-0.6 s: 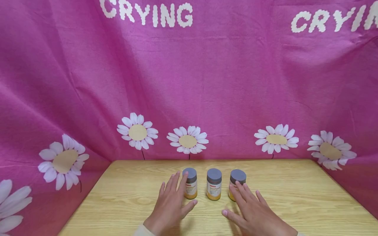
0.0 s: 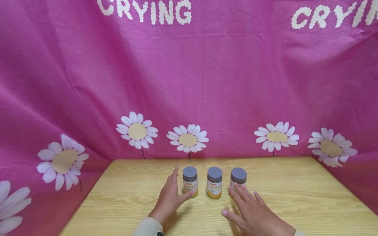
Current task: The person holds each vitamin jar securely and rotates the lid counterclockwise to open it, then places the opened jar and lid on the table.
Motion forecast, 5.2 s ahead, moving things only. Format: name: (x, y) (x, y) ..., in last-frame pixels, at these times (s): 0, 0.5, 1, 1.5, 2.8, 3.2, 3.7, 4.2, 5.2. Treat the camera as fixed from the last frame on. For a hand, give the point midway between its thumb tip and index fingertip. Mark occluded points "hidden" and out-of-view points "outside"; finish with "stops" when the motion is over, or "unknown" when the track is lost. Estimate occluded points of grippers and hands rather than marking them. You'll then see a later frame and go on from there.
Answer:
vitamin jar with white and yellow label: (190, 185) (190, 184) (190, 184) (191, 185) (200, 201) (207, 204) (219, 210) (224, 213) (223, 215)
gray lid with orange interior: (190, 173) (189, 173) (189, 173) (190, 175) (200, 190) (209, 193) (226, 200) (233, 204) (233, 205)
left hand: (188, 176) (194, 176) (195, 179) (195, 182) (205, 196) (211, 200) (223, 206) (227, 210) (226, 213)
right hand: (226, 195) (226, 194) (226, 197) (227, 205) (229, 209) (228, 206) (227, 197) (229, 202) (226, 202)

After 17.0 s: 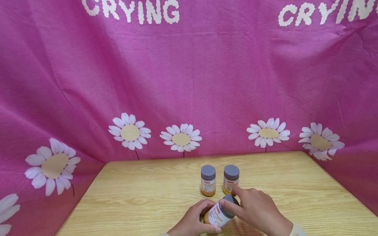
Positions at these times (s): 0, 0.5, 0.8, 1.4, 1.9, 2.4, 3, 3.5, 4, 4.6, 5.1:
vitamin jar with white and yellow label: (219, 213) (219, 214) (219, 214) (218, 214) (219, 214) (219, 214) (219, 214) (218, 211) (211, 205) (184, 187) (177, 181)
gray lid with orange interior: (230, 204) (230, 204) (230, 206) (230, 205) (230, 204) (231, 205) (233, 205) (236, 202) (235, 207) (240, 214) (241, 218)
left hand: (219, 211) (220, 211) (220, 211) (219, 211) (219, 211) (220, 212) (220, 211) (218, 210) (212, 202) (188, 185) (182, 180)
right hand: (226, 198) (224, 201) (226, 204) (226, 194) (226, 200) (225, 203) (231, 205) (233, 198) (234, 205) (237, 211) (238, 214)

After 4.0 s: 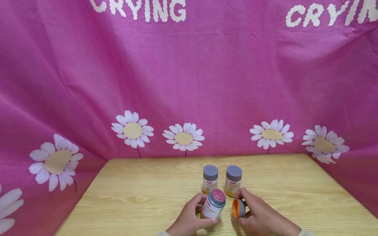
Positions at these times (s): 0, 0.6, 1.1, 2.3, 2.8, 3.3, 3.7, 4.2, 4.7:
vitamin jar with white and yellow label: (213, 205) (186, 187) (179, 181) stops
gray lid with orange interior: (239, 208) (242, 216) (243, 219) (245, 218) (246, 220) (247, 221) (244, 219) (245, 221) (246, 223)
left hand: (215, 203) (191, 185) (184, 179) (186, 180) (185, 179) (182, 184) (203, 185) (209, 178) (213, 180)
right hand: (236, 206) (239, 212) (240, 215) (243, 215) (243, 215) (244, 214) (241, 211) (230, 200) (222, 192)

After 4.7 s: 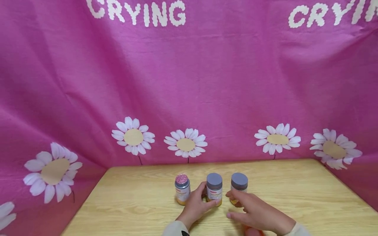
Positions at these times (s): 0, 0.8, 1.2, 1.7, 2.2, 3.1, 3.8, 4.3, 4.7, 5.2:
vitamin jar with gray lid: (214, 189) (215, 205) (217, 212) (220, 216) stops
left hand: (217, 188) (219, 202) (222, 209) stops

